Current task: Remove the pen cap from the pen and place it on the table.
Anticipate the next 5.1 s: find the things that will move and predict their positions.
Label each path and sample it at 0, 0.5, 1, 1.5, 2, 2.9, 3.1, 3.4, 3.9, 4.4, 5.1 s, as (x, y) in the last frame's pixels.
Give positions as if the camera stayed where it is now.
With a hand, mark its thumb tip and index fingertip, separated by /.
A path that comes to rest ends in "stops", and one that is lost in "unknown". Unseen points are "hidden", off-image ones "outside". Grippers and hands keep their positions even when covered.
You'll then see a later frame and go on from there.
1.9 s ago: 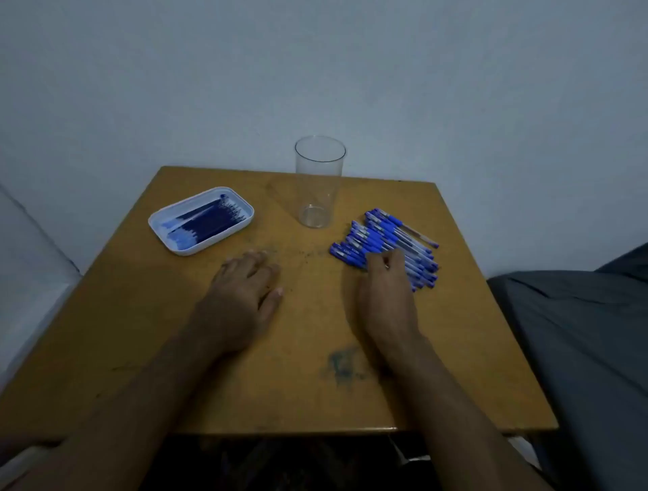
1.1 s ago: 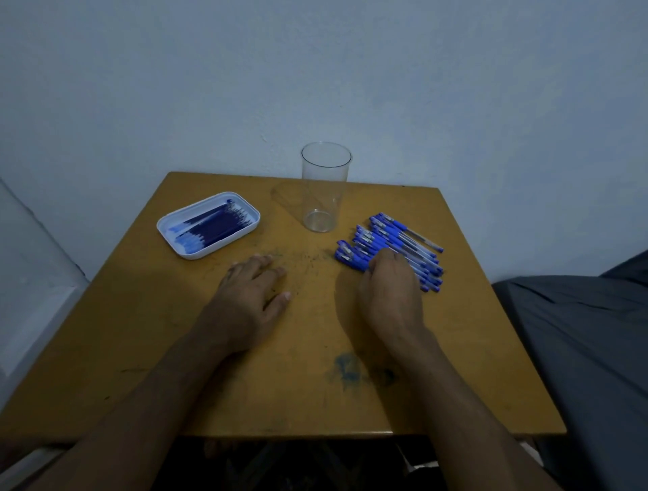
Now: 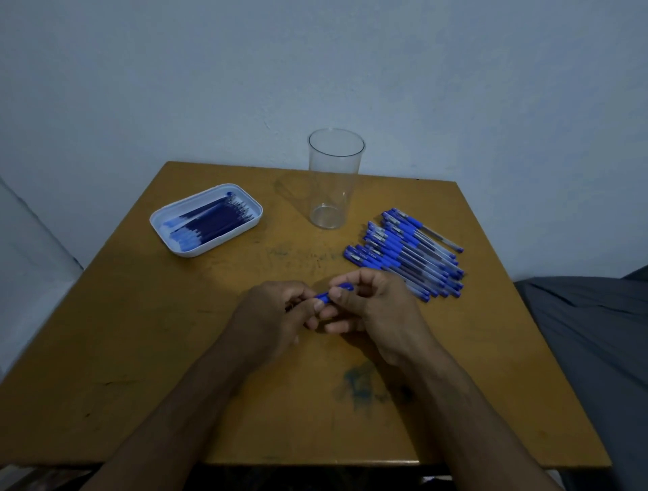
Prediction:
clear pen with blue grip: (316, 301) (309, 304) (282, 271) (302, 298) (308, 308) (312, 303) (312, 301) (312, 300) (291, 280) (296, 279) (308, 293)
blue pen cap: (342, 289) (350, 294) (332, 303) (331, 314) stops
small metal pen tip: hidden hidden (298, 250) (330, 283) (337, 297) (342, 287) (343, 285) (344, 283) (329, 302) (316, 319) (317, 320)
blue ink refill: hidden hidden hidden hidden hidden hidden hidden hidden (314, 257) (319, 253) (377, 260)
left hand: (318, 298)/(322, 307) (315, 302)/(322, 307) (281, 271)/(289, 267) (308, 303)/(308, 284) (319, 311)/(318, 292) (318, 307)/(319, 291) (317, 304)/(319, 289) (318, 304)/(319, 289) (300, 281)/(293, 275) (295, 283)/(298, 272) (308, 297)/(309, 288)
right hand: (333, 292)/(331, 288) (343, 286)/(345, 283) (328, 300)/(323, 293) (355, 278)/(340, 284) (337, 283)/(343, 305) (337, 282)/(340, 292) (335, 294)/(333, 269) (342, 285)/(339, 272) (316, 314)/(322, 312) (310, 328)/(312, 311) (414, 239)/(397, 244)

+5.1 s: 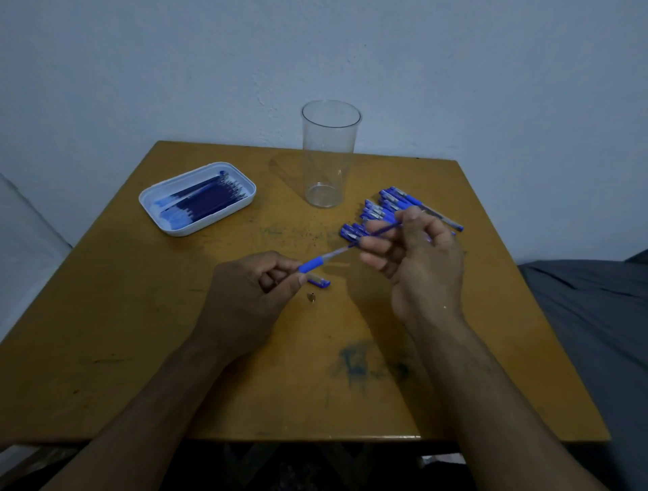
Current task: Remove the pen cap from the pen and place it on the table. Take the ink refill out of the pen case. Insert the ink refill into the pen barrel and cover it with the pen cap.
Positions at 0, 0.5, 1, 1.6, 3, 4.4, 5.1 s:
clear pen with blue grip: (302, 269) (283, 256) (280, 251) (96, 206) (199, 211) (310, 255) (291, 239)
blue ink refill: (373, 235) (374, 303) (369, 284) hidden hidden (372, 316) (372, 316)
blue ink refill: hidden hidden hidden hidden (259, 193) (387, 211) (309, 216)
left hand: (301, 273)/(303, 264) (281, 258)/(283, 248) (277, 253)/(281, 244) (91, 212)/(96, 210) (195, 220)/(199, 216) (309, 261)/(313, 248) (289, 244)/(293, 238)
right hand: (411, 211)/(393, 218) (368, 284)/(365, 295) (368, 286)/(368, 293) (219, 208)/(210, 207) (250, 198)/(248, 189) (357, 225)/(349, 227) (317, 277)/(311, 277)

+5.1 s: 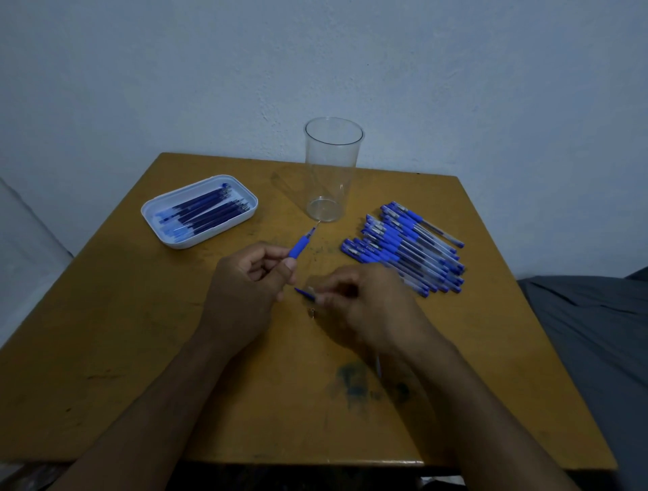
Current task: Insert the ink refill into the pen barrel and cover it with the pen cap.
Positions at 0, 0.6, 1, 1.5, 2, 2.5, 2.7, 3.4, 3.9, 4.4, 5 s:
clear pen with blue grip: (292, 255) (305, 276) (304, 276) (305, 280) (304, 278) (307, 279) (306, 280) (293, 264) (299, 270) (305, 273) (310, 275)
blue pen cap: (308, 295) (308, 295) (308, 295) (308, 295) (308, 295) (308, 295) (308, 295) (321, 262) (360, 246) (345, 251) (343, 257)
small metal pen tip: (311, 313) (352, 251) (354, 250) (336, 267) (333, 266) (337, 268) (336, 268) (321, 243) (329, 249) hidden hidden
blue ink refill: (311, 232) (335, 258) (336, 257) hidden hidden hidden hidden hidden hidden hidden hidden
left hand: (290, 260)/(294, 254) (303, 280)/(308, 270) (303, 281)/(307, 270) (304, 288)/(310, 271) (303, 286)/(308, 271) (306, 287)/(310, 270) (306, 285)/(308, 270) (291, 271)/(293, 257) (299, 277)/(303, 264) (305, 282)/(309, 264) (309, 281)/(313, 264)
right hand: (318, 294)/(312, 294) (355, 251)/(350, 250) (357, 252)/(350, 248) (338, 251)/(341, 281) (337, 257)/(335, 261) (339, 262)/(338, 264) (342, 260)/(339, 263) (328, 269)/(332, 263) (362, 248)/(369, 235) (351, 248)/(352, 232) (347, 258)/(349, 239)

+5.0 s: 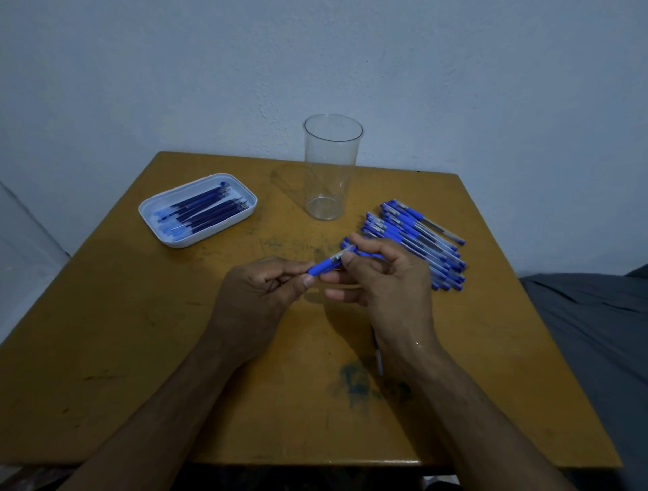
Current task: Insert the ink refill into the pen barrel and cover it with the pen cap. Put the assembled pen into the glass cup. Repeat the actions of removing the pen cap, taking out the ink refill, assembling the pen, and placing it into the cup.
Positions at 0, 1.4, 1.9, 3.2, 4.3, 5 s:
clear pen with blue grip: (311, 272) (345, 113) (324, 170) (330, 169) stops
blue pen cap: (344, 254) (362, 74) (336, 138) (347, 137) stops
clear pen with blue grip: hidden hidden hidden (361, 240) (300, 281) (298, 285)
blue pen cap: hidden hidden hidden (346, 234) (330, 266) (331, 270)
left hand: (310, 279)/(314, 262) (309, 253)/(307, 229) (310, 253)/(306, 230) (310, 255)/(306, 227) (302, 283)/(311, 284) (302, 282)/(313, 284)
right hand: (348, 255)/(350, 236) (359, 87)/(358, 57) (339, 127)/(334, 135) (342, 234)/(353, 230) (321, 266)/(319, 266) (321, 266)/(321, 269)

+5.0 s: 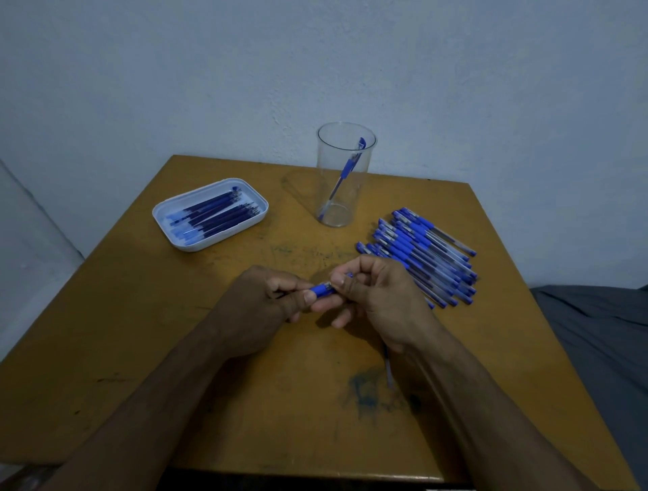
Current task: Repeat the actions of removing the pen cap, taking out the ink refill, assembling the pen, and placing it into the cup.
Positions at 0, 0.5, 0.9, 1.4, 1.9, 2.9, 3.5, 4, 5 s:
clear pen with blue grip: (309, 294) (292, 273) (291, 270) (298, 288) (301, 290) (300, 285) (292, 276) (305, 282) (295, 281)
blue pen cap: (343, 279) (348, 271) (326, 293) stops
small metal pen tip: hidden (312, 259) (312, 257) (328, 277) (334, 276) (342, 265) (330, 292) (321, 313) (321, 313)
blue ink refill: hidden hidden hidden hidden hidden (330, 271) (319, 262) (331, 268) (370, 304)
left hand: (313, 290)/(323, 293) (294, 271)/(303, 276) (295, 270)/(301, 270) (307, 292)/(313, 275) (307, 292)/(316, 280) (304, 288)/(311, 280) (297, 278)/(301, 274) (308, 285)/(312, 281) (300, 280)/(301, 284)
right hand: (332, 275)/(332, 278) (345, 264)/(341, 262) (321, 288)/(318, 284) (330, 257)/(333, 292) (326, 280)/(329, 272) (342, 261)/(341, 264) (315, 307)/(315, 301) (329, 264)/(323, 267) (363, 300)/(368, 298)

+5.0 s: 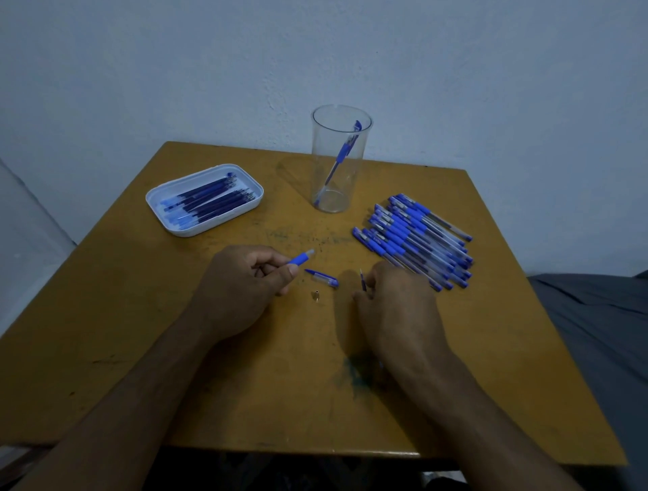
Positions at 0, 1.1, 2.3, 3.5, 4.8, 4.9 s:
clear pen with blue grip: (290, 264) (291, 268) (93, 199) (278, 235) (301, 262) (304, 263)
blue ink refill: (364, 285) (375, 329) hidden (373, 325) stops
blue ink refill: hidden hidden (200, 205) (347, 204) (336, 241) (328, 249)
left hand: (295, 263)/(295, 267) (296, 266)/(298, 268) (88, 194)/(108, 198) (279, 237)/(284, 236) (306, 264)/(311, 257) (306, 266)/(313, 257)
right hand: (358, 283)/(363, 281) (361, 296)/(357, 284) (216, 202)/(208, 199) (332, 217)/(323, 216) (351, 224)/(337, 234) (339, 232)/(328, 242)

